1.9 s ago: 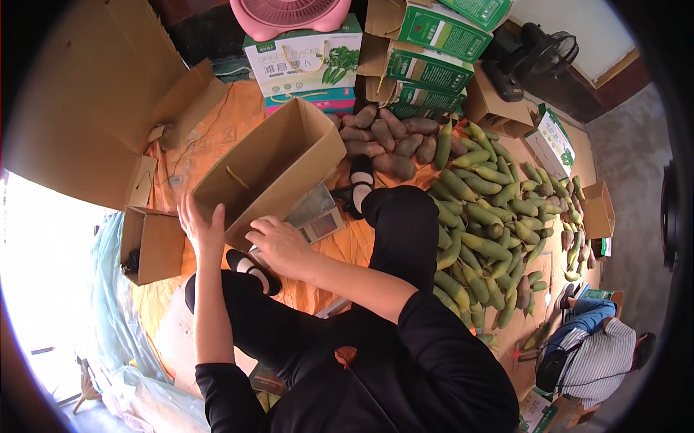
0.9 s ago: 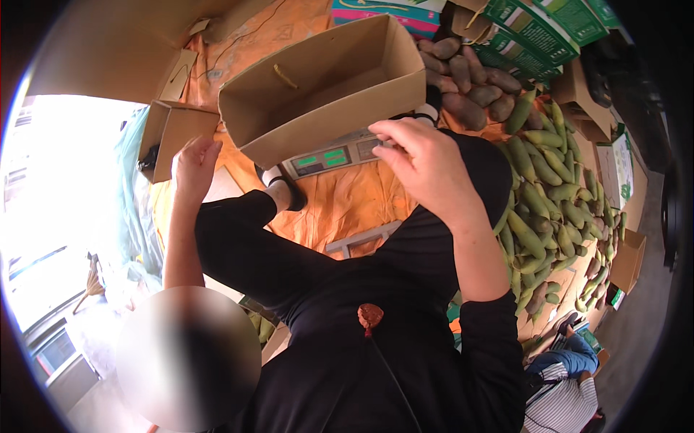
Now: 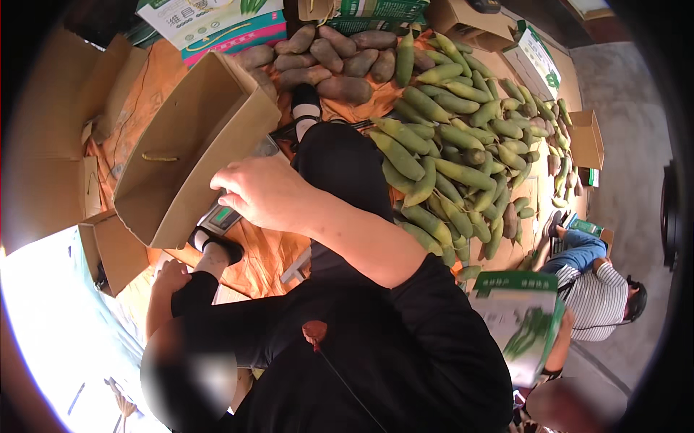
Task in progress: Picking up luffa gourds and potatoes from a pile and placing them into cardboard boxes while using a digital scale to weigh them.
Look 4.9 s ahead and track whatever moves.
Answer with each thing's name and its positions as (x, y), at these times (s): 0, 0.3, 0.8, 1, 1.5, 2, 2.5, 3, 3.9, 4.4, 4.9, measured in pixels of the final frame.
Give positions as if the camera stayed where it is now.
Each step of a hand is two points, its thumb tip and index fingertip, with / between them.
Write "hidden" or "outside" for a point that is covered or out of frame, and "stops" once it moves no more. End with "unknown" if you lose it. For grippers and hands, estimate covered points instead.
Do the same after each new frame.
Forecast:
left hand: (190, 276)/(184, 274) (178, 282)/(175, 283) (179, 278)/(175, 276) (179, 276)/(175, 277) (176, 277)/(174, 276) (178, 274)/(178, 275) (179, 270)/(177, 269) (178, 273)/(175, 269) (183, 274)/(179, 270) (186, 267)/(184, 259) (196, 265)/(195, 262)
right hand: (225, 201)/(223, 187) (223, 204)/(220, 191) (218, 208)/(217, 195) (215, 208)/(214, 196) (216, 208)/(217, 196) (208, 184)/(199, 162) (259, 64)/(265, 30) (275, 63)/(281, 41) (274, 62)/(279, 46) (267, 66)/(269, 53) (271, 66)/(274, 55)

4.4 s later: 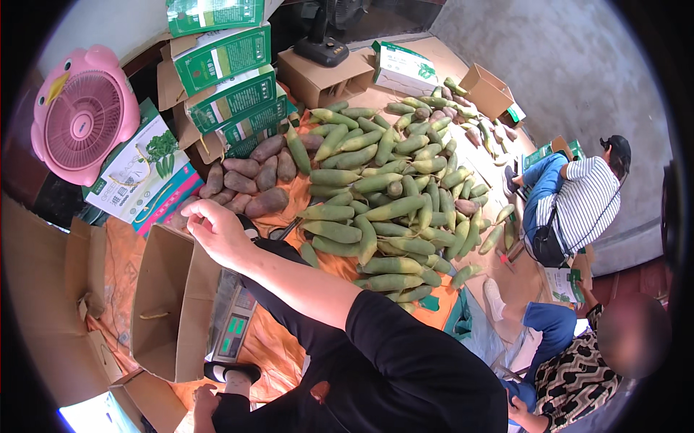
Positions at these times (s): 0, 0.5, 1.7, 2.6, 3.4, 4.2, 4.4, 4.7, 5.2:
open cardboard gift box: (176, 303) (176, 303) (176, 303) (180, 299) (173, 296) (175, 317) (182, 313) (182, 314) (189, 306)
curved green gourd: (367, 239) (367, 239) hidden (367, 234) (334, 196) (185, 311) (192, 303) (202, 292) (218, 275)
left hand: (219, 396)/(215, 390) (225, 389)/(224, 388) (185, 341)/(164, 321) (187, 335)/(177, 322) (194, 329)/(187, 322) (200, 346)/(194, 339) stops
right hand: (194, 224)/(191, 215) (196, 223)/(194, 215) (341, 207)/(340, 202) (362, 246)/(376, 243) (331, 218)/(339, 210) (193, 293)/(184, 286) (207, 299)/(201, 293) (179, 301)/(170, 290) (336, 209)/(340, 205)

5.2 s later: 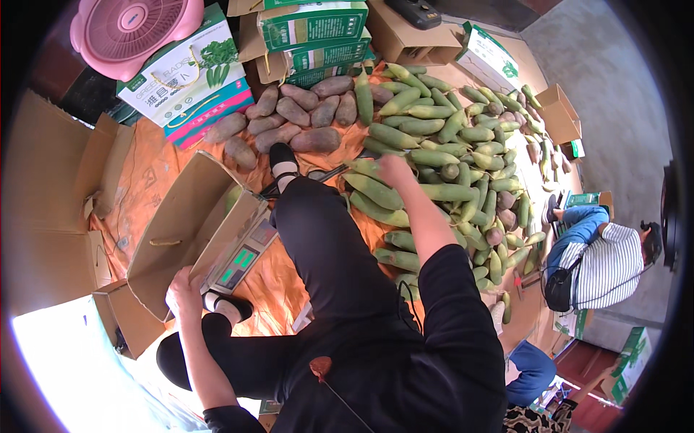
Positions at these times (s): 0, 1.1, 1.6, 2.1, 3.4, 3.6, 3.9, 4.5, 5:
open cardboard gift box: (195, 236) (181, 240) (183, 241) (189, 237) (187, 234) (182, 238) (180, 242) (182, 248) (185, 240)
tapered green gourd: (367, 168) (362, 182) (185, 208) hidden (209, 252) stops
long green gourd: (374, 191) (374, 191) (374, 191) (374, 191) (364, 186) (367, 179) (370, 145) (182, 192) (191, 221)
right hand: (378, 171)/(383, 167) (376, 202)/(373, 192) (221, 217)/(213, 184) (185, 258)/(181, 248) (372, 206)/(384, 194) (375, 192)/(388, 181) (374, 152)/(386, 132) (165, 212)/(155, 182) (151, 266)/(151, 254)

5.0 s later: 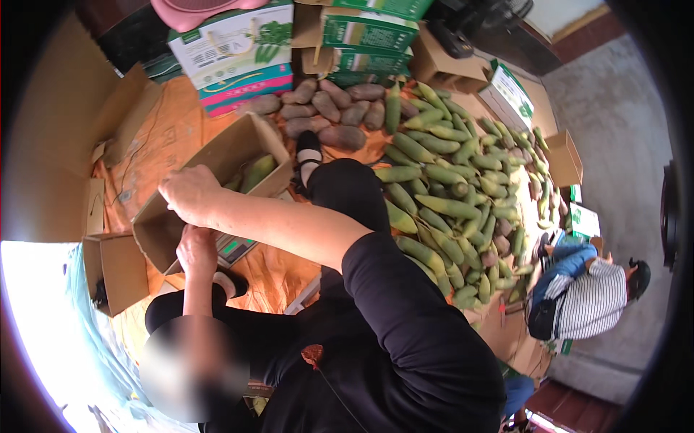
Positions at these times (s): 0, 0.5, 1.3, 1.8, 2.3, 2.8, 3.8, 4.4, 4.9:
long green gourd: (220, 178) (216, 201) (216, 201) (216, 201) (216, 201) hidden hidden hidden hidden
thick green gourd: (421, 254) (421, 254) (421, 254) (414, 236) (309, 108) (204, 199) (217, 197) stops
green gourd: (418, 264) (418, 264) (418, 264) (418, 264) (418, 264) (418, 264) (418, 264) (403, 246) (392, 180)
left hand: (212, 232)/(209, 225) (210, 236)/(206, 225) (212, 238)/(212, 231) (215, 239)/(215, 233) (223, 245)/(224, 237) (220, 239)/(220, 233) (210, 239)/(207, 230) (214, 237)/(210, 231) (211, 236)/(212, 229)
right hand: (173, 207)/(177, 195) (396, 162)/(396, 155) (403, 276)/(406, 256) (415, 239)/(424, 218) (348, 123)/(367, 54) (187, 209)/(183, 202) (403, 237)/(409, 223) (407, 262)/(413, 244) (397, 187)/(404, 161)

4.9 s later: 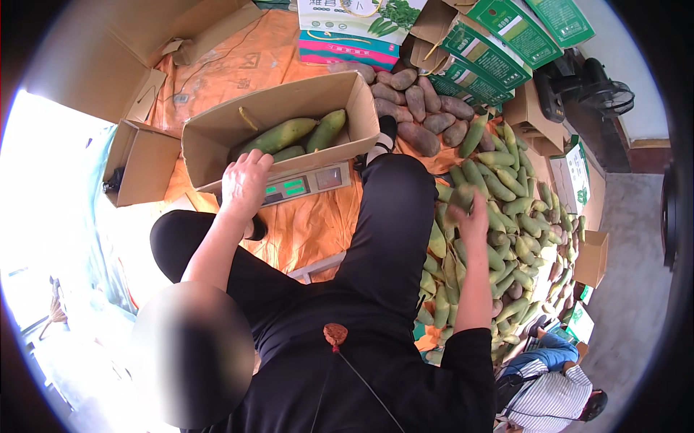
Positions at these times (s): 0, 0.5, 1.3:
green gourd: (461, 202) (350, 50) (336, 140)
right hand: (454, 209)/(471, 189) (336, 83)/(357, 26) (436, 128)/(441, 114)

